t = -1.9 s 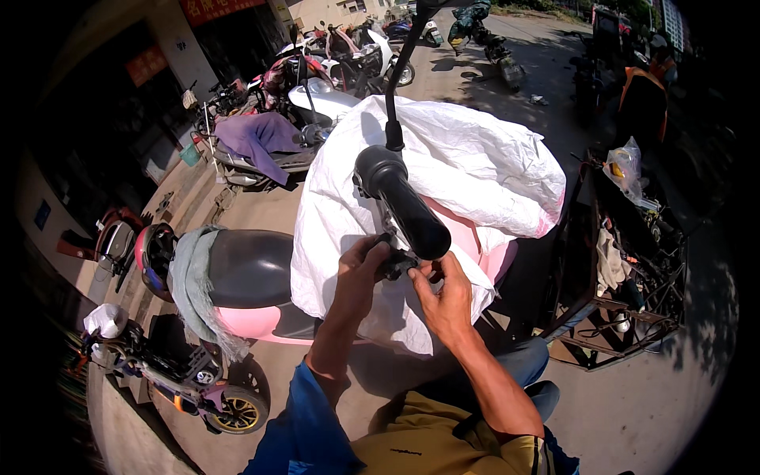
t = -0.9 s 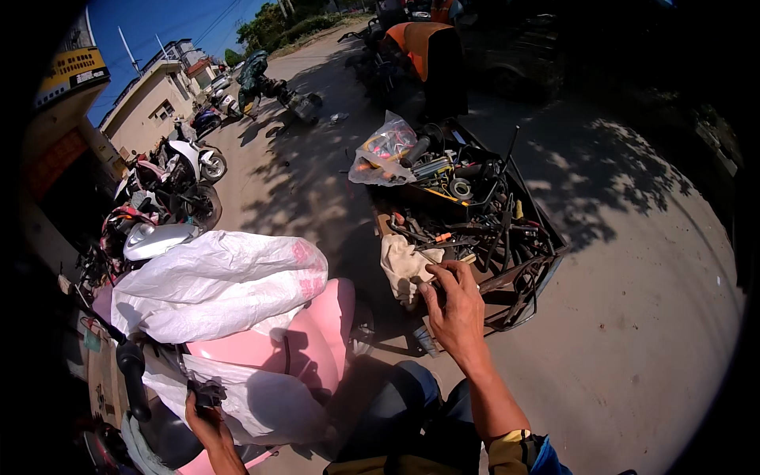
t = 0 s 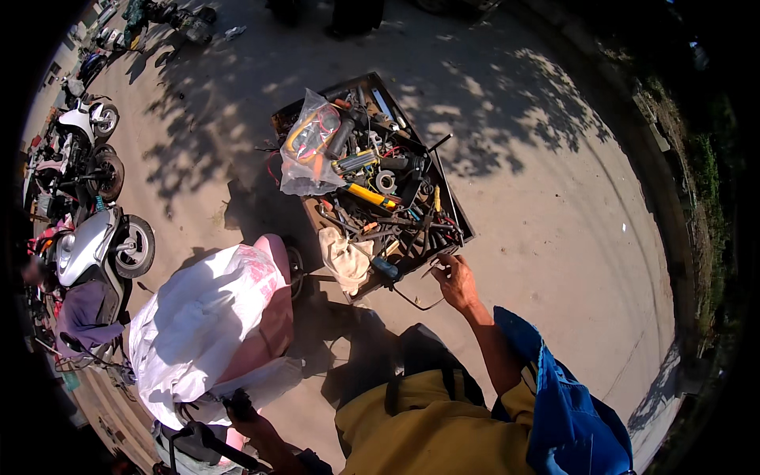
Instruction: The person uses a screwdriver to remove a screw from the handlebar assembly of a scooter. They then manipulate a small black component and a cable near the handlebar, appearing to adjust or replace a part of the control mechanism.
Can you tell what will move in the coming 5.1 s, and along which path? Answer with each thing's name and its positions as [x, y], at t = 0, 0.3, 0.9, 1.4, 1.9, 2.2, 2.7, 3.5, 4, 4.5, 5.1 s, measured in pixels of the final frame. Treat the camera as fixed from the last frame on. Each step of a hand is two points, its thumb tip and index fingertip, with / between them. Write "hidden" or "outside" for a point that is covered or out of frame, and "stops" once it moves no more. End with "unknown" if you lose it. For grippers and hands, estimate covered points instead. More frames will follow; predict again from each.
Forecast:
small black handlebar control component: [239, 405] [240, 402] [247, 413] [244, 408] [254, 416] [259, 418] [255, 420] [245, 411] [243, 412] [240, 412] [235, 405]
slim metal screwdriver tool: hidden hidden hidden hidden hidden [335, 220] [335, 220] [335, 220] [335, 220] [339, 211] [307, 287]
left hand: [229, 408]/[226, 395] [232, 403]/[235, 392] [231, 406]/[233, 395] [228, 409]/[230, 398] [241, 420]/[241, 411] [247, 423]/[245, 415] [250, 421]/[245, 417] [235, 411]/[237, 398] [230, 413]/[230, 399] [225, 416]/[232, 402] [223, 404]/[228, 393]
right hand: [434, 273]/[439, 259] [417, 235]/[422, 231] [412, 222]/[420, 206] [375, 142]/[382, 120] [374, 140]/[380, 138] [389, 137]/[395, 141] [369, 107]/[375, 104] [406, 245]/[403, 218] [345, 234]/[349, 222] [339, 232]/[349, 222] [311, 305]/[316, 298]

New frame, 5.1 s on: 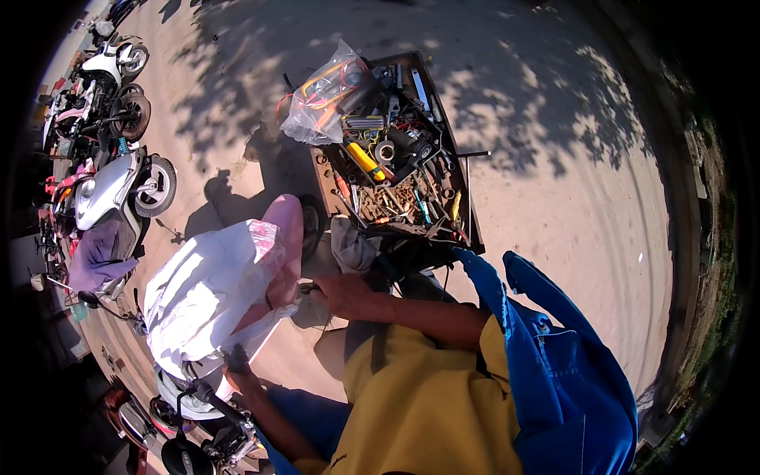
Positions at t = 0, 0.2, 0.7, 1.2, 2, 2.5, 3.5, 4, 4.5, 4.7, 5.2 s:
small black handlebar control component: [236, 359] [239, 356] [252, 344] [255, 345] [261, 347] [259, 341] [256, 347] [254, 350] [252, 338] stops
slim metal screwdriver tool: [310, 287] [314, 312] [256, 355] [221, 360] [222, 361] [219, 360] [219, 354] [219, 362] [212, 357] [210, 361] [215, 358]
left hand: [225, 357]/[231, 346] [227, 358]/[229, 348] [240, 350]/[246, 345] [239, 353]/[244, 348] [246, 345]/[252, 346] [244, 341]/[251, 345] [238, 343]/[246, 350] [234, 345]/[242, 346] [249, 339]/[249, 335] [248, 339]/[247, 336] [246, 344]/[249, 342]
right hand: [314, 293]/[320, 286] [321, 313]/[322, 309] [286, 341]/[284, 333] [246, 340]/[247, 336] [241, 352]/[252, 348] [238, 350]/[248, 345] [239, 342]/[241, 335] [242, 347]/[240, 342] [238, 336]/[237, 334] stops

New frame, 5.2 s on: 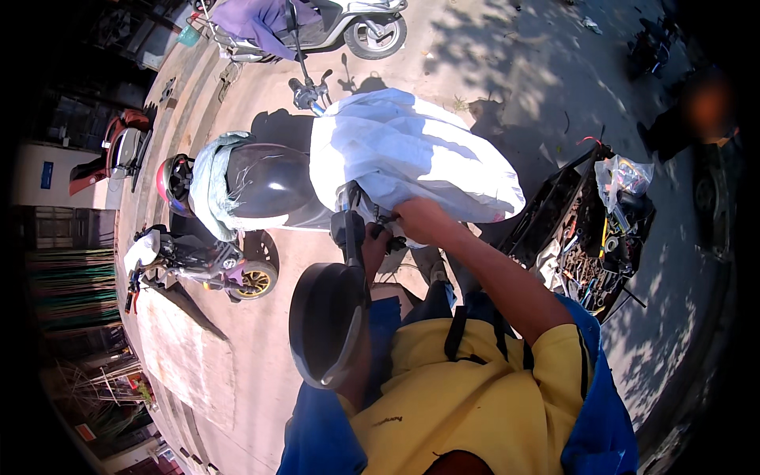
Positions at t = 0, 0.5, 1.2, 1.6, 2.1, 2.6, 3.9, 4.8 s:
small black handlebar control component: [389, 234] [389, 239] [390, 236] [372, 240] [407, 226] [391, 228] [375, 234] [407, 220]
slim metal screwdriver tool: [392, 217] [401, 214] [431, 222] [419, 211] [454, 186] [437, 166] [384, 211] [416, 208]
white woven sack: [411, 158] [411, 158] [411, 158] [410, 157] [407, 143] [409, 146] [412, 164] [400, 159]
left hand: [388, 230]/[388, 231] [384, 230]/[390, 230] [371, 228]/[382, 226] [357, 228]/[370, 227] [394, 218]/[407, 218] [381, 223]/[392, 216] [371, 231]/[379, 226] [424, 222]/[409, 216]
right hand: [402, 221]/[398, 218] [408, 220]/[403, 216] [428, 240]/[436, 229] [414, 224]/[421, 210] [452, 194]/[459, 194] [445, 175]/[449, 160] [378, 206]/[392, 206] [431, 211]/[434, 206]

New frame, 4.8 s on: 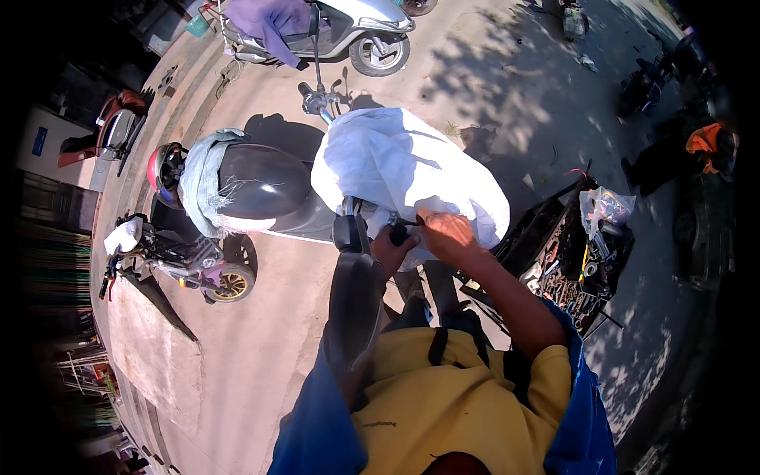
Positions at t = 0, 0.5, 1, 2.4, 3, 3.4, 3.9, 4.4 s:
slim metal screwdriver tool: [411, 222] [416, 216] [406, 222] [398, 227] [396, 226] [395, 228] hidden hidden
left hand: [416, 237]/[400, 231] [416, 233]/[414, 234] [405, 235]/[395, 229] [391, 229]/[401, 232] [377, 222]/[385, 236] [378, 221]/[385, 243] [382, 219]/[389, 241] [382, 222]/[391, 244]
right hand: [425, 226]/[428, 222] [429, 224]/[430, 219] [416, 228]/[414, 226] [400, 229]/[406, 232] [402, 228]/[407, 230] [398, 230]/[413, 229] [399, 239]/[413, 238] [404, 242]/[415, 242]

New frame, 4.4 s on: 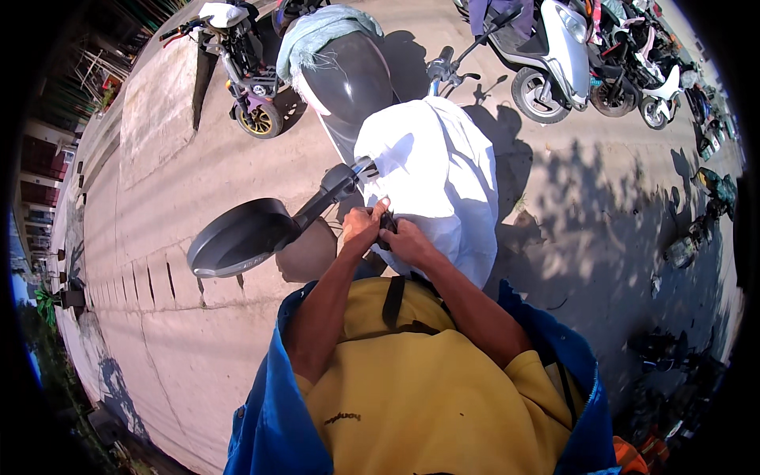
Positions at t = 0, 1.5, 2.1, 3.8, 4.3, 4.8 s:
small black handlebar control component: [386, 228] [375, 224] [362, 203] hidden hidden hidden
left hand: [387, 201]/[377, 222] [383, 203]/[381, 221] [393, 191]/[391, 202] unknown
right hand: [382, 232]/[390, 241] [405, 256]/[407, 257] [399, 233]/[401, 230] unknown

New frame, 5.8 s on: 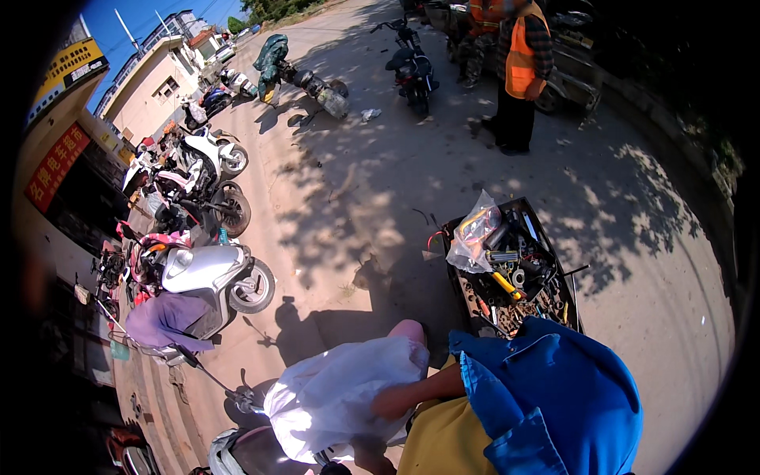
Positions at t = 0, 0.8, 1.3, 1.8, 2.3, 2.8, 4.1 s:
small black handlebar control component: hidden hidden [369, 453] [388, 439] [387, 437] [384, 437] [381, 427]
right hand: [387, 415]/[384, 413] [378, 415]/[373, 413] [372, 422]/[369, 420] [385, 423]/[384, 422] [380, 432]/[378, 428] [376, 431]/[387, 430] [373, 420]/[374, 416]

